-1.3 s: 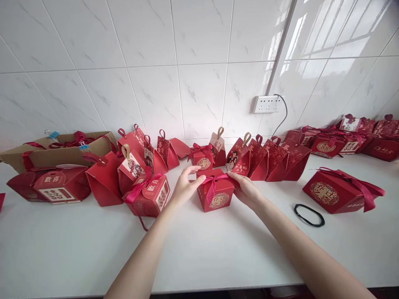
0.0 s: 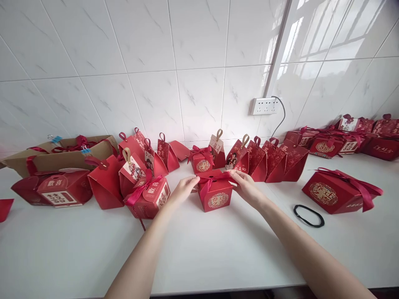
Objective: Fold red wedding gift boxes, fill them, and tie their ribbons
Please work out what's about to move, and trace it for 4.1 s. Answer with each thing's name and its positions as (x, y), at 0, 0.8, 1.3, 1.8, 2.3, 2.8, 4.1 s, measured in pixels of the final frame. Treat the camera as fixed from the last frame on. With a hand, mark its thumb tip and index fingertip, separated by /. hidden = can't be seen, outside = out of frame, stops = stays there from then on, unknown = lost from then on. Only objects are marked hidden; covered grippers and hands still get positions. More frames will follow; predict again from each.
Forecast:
red gift box with gold emblem and ribbon bow: (215, 191) (212, 179) (222, 171) (241, 156) (215, 181) (211, 187) (216, 191)
left hand: (201, 178)/(202, 186) (210, 183)/(197, 159) (207, 179)/(207, 174) (204, 195)/(206, 198) (202, 181)/(197, 164) (210, 184)/(208, 173) (217, 189)/(215, 180)
right hand: (228, 171)/(225, 175) (219, 194)/(224, 162) (224, 185)/(236, 155) (234, 169)/(265, 148) (223, 197)/(222, 164) (226, 183)/(227, 186) (226, 188)/(240, 195)

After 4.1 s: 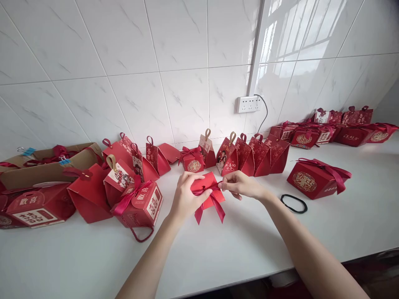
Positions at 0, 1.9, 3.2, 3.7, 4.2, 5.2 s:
red gift box with gold emblem and ribbon bow: (206, 191) (228, 204) hidden hidden hidden hidden
left hand: (208, 188)/(205, 180) (124, 233)/(106, 219) (234, 256)/(240, 240) (244, 287)/(245, 258) (169, 260)/(167, 242) (96, 222)/(89, 212)
right hand: (216, 187)/(230, 192) (240, 221)/(247, 186) unknown

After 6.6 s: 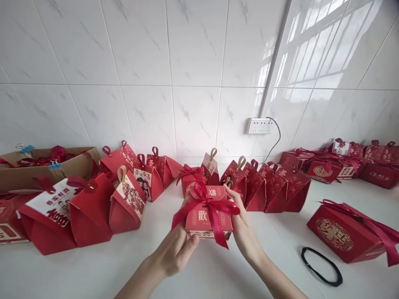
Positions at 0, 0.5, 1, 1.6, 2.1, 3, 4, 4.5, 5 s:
red double-happiness gift box with bow and rope handle: (208, 213) (192, 235) (189, 220) (202, 215) (194, 216) (189, 218) stops
left hand: (199, 236)/(203, 205) (194, 261)/(172, 204) (174, 209)/(186, 199) (183, 221)/(185, 192) (171, 215)/(179, 189) (166, 217)/(179, 202) (168, 218)/(180, 203) (171, 219)/(183, 197) (179, 230)/(189, 197)
right hand: (229, 199)/(220, 188) (214, 237)/(208, 195) (206, 223)/(207, 196) (220, 205)/(215, 220) (215, 208)/(202, 220) (210, 213)/(193, 218) (211, 216)/(195, 223) (212, 215)/(196, 222) (210, 215)/(195, 213)

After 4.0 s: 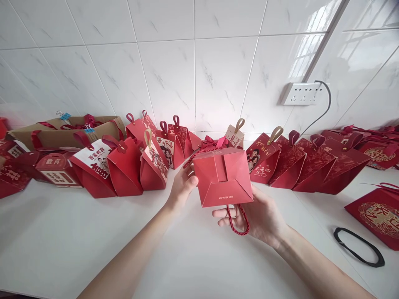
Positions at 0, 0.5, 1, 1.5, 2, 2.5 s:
left hand: (197, 176)/(205, 166) (200, 177)/(208, 161) (208, 187)/(214, 162) (208, 187)/(211, 159) (214, 188)/(208, 156) (216, 192)/(215, 165)
right hand: (240, 180)/(221, 186) (241, 180)/(221, 185) (238, 180)/(219, 178) (238, 179)/(218, 178) (242, 180)/(225, 188) (251, 176)/(230, 183)

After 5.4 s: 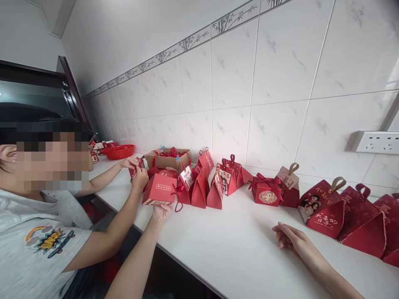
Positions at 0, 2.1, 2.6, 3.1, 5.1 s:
right hand: (276, 221)/(273, 232) (273, 220)/(273, 227) (272, 221)/(273, 227) (271, 221)/(271, 228) (284, 219)/(282, 222)

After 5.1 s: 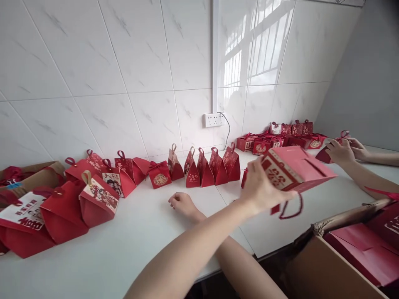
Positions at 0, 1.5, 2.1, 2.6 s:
left hand: (297, 198)/(268, 157) (153, 215)/(160, 211) (152, 213)/(159, 210) (151, 215)/(158, 214)
right hand: (166, 199)/(167, 202) (160, 222)/(161, 228) (106, 253)/(118, 260) unknown

